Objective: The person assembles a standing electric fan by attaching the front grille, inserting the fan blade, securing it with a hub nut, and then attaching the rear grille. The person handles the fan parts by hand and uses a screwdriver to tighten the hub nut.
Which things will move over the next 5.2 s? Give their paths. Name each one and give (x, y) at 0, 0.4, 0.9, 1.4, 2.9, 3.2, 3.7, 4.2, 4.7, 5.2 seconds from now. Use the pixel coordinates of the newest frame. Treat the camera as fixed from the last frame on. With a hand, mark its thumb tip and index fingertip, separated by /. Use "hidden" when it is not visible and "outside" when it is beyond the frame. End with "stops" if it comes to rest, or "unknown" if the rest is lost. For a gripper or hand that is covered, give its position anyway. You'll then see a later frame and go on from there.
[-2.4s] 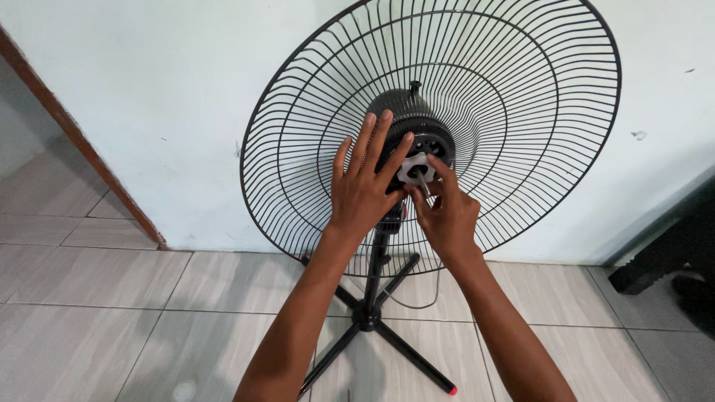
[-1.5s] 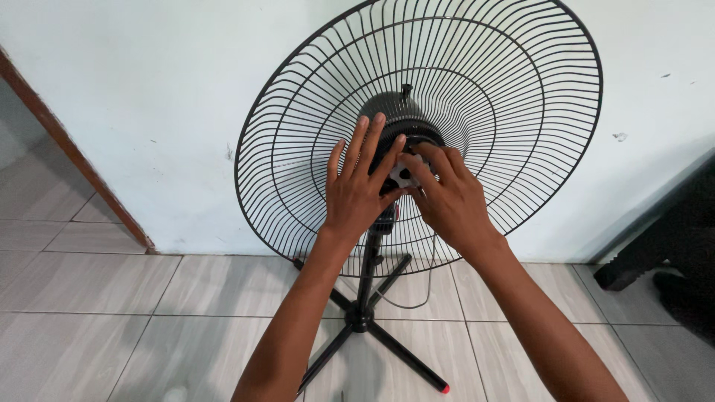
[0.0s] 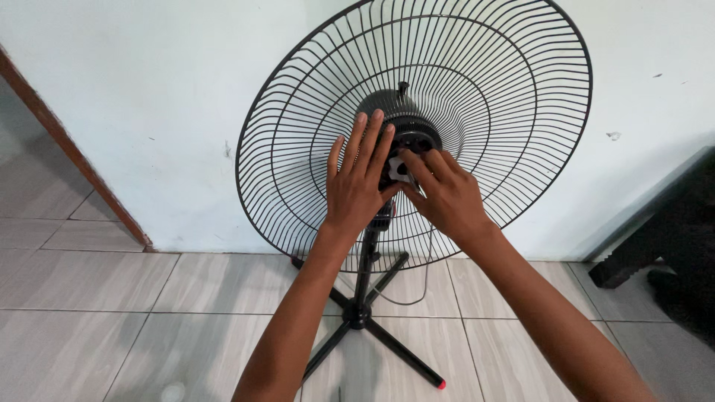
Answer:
right hand: (400, 186)/(404, 152) (391, 187)/(407, 149) (414, 178)/(409, 150) (396, 190)/(428, 162) (426, 177)/(402, 158) (415, 181)/(407, 152) (395, 186)/(426, 158) (416, 177)/(397, 162) (403, 190)/(423, 153) (399, 180)/(406, 152)

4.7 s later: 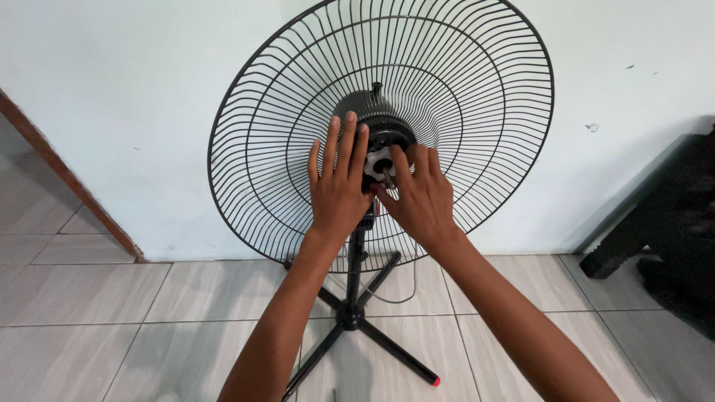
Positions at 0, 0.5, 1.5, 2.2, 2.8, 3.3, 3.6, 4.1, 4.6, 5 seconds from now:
left hand: (380, 179)/(363, 128) (383, 179)/(360, 128) (382, 171)/(363, 127) (381, 173)/(362, 125) (375, 169)/(362, 127) (375, 168)/(362, 127) (374, 164)/(362, 128) (388, 183)/(364, 128) (372, 166)/(366, 127) (369, 160)/(363, 126)
right hand: (380, 188)/(396, 151) (375, 179)/(379, 151) (375, 176)/(382, 151) (374, 200)/(381, 158) (369, 173)/(391, 151) (381, 149)/(401, 154) (395, 154)/(384, 170) (387, 180)/(382, 151) (362, 175)/(404, 160) (368, 158)/(397, 175)

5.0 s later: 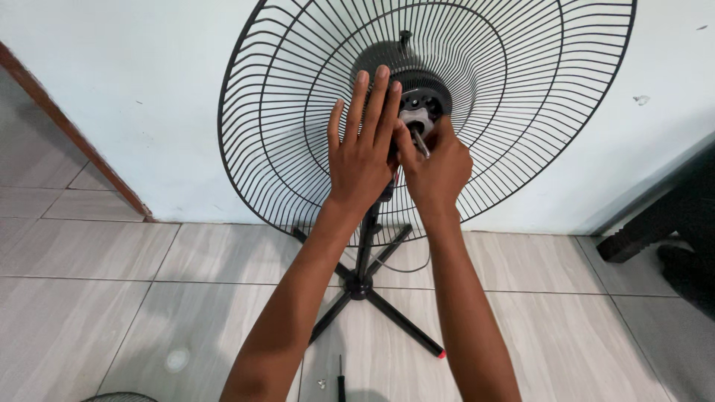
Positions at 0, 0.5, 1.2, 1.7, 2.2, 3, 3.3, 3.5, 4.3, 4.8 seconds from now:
black wire rear fan grille: (420, 89) (423, 90) (423, 90) (421, 91) (421, 92) (429, 89) (428, 89) (427, 89) (432, 83) (436, 85)
left hand: (396, 125)/(393, 83) (414, 144)/(397, 85) (395, 127)/(396, 83) (415, 151)/(398, 85) (416, 155)/(402, 88) (400, 131)/(404, 81) (417, 154)/(405, 86) (419, 155)/(405, 86) (397, 127)/(404, 80) (417, 151)/(404, 84)
right hand: (394, 122)/(425, 144) (413, 142)/(405, 108) (394, 131)/(431, 123) (428, 153)/(430, 106) (432, 134)/(416, 113) (397, 138)/(439, 101) (427, 146)/(421, 105) (425, 143)/(403, 120) (397, 131)/(435, 114) (426, 147)/(433, 108)

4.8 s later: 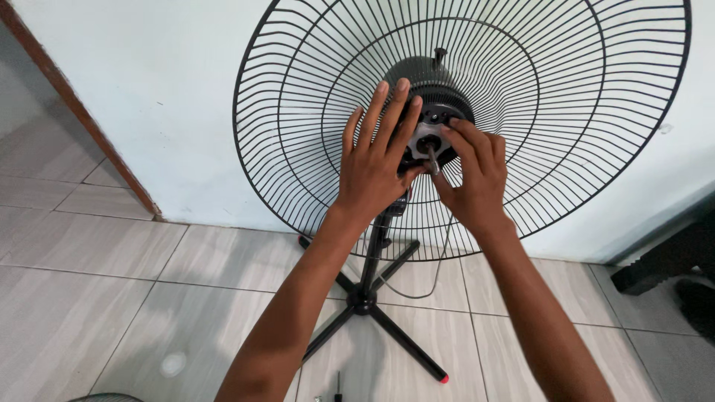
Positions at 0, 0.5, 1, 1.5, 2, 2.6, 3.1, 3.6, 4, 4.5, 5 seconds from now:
black wire rear fan grille: (449, 104) (449, 108) (452, 106) (455, 111) (449, 103) (453, 113) (452, 111) (452, 111) (451, 112) (449, 116) (441, 119)
left hand: (426, 169)/(416, 101) (432, 172)/(418, 106) (428, 168)/(423, 105) (405, 156)/(417, 106) (415, 153)/(416, 110) (445, 178)/(422, 122) (441, 174)/(421, 122) (441, 173)/(417, 122) (410, 184)/(401, 136) (335, 204)/(340, 197) (288, 190)/(274, 173)
right hand: (436, 165)/(444, 127) (437, 162)/(428, 130) (426, 160)/(438, 134) (409, 154)/(448, 145) (412, 155)/(453, 128) (445, 165)/(439, 135) (439, 167)/(430, 135) (433, 163)/(433, 134) (435, 162)/(440, 134) (434, 167)/(439, 138) (428, 165)/(427, 137)

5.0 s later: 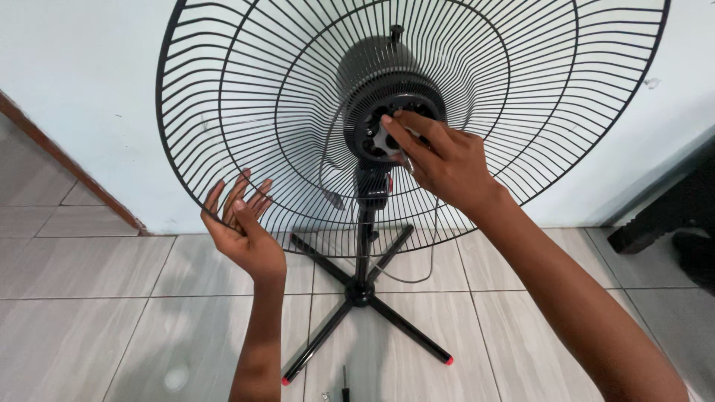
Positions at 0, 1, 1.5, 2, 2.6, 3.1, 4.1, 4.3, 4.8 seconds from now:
gray plastic lock nut: (391, 138) (402, 138) (410, 138) (417, 131) (457, 108) stops
black wire rear fan grille: (402, 95) (408, 91) (412, 91) (414, 86) (404, 147) stops
left hand: (238, 198)/(221, 180) (238, 199)/(223, 183) (238, 197)/(225, 182) (240, 198)/(229, 179) (214, 287)/(210, 266) outside unknown
right hand: (393, 150)/(384, 120) (383, 150)/(392, 118) (390, 149)/(390, 121) (400, 147)/(400, 117) (280, 288)/(268, 274) outside outside outside outside

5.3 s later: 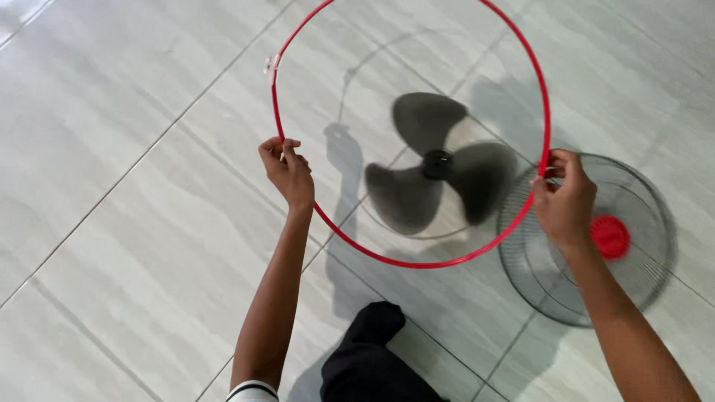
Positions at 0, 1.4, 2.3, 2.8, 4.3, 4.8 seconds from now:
red plastic grille ring: (411, 123) outside hidden hidden outside outside
left hand: (286, 143)/(284, 142) outside unknown
right hand: (534, 175)/(547, 155) outside unknown

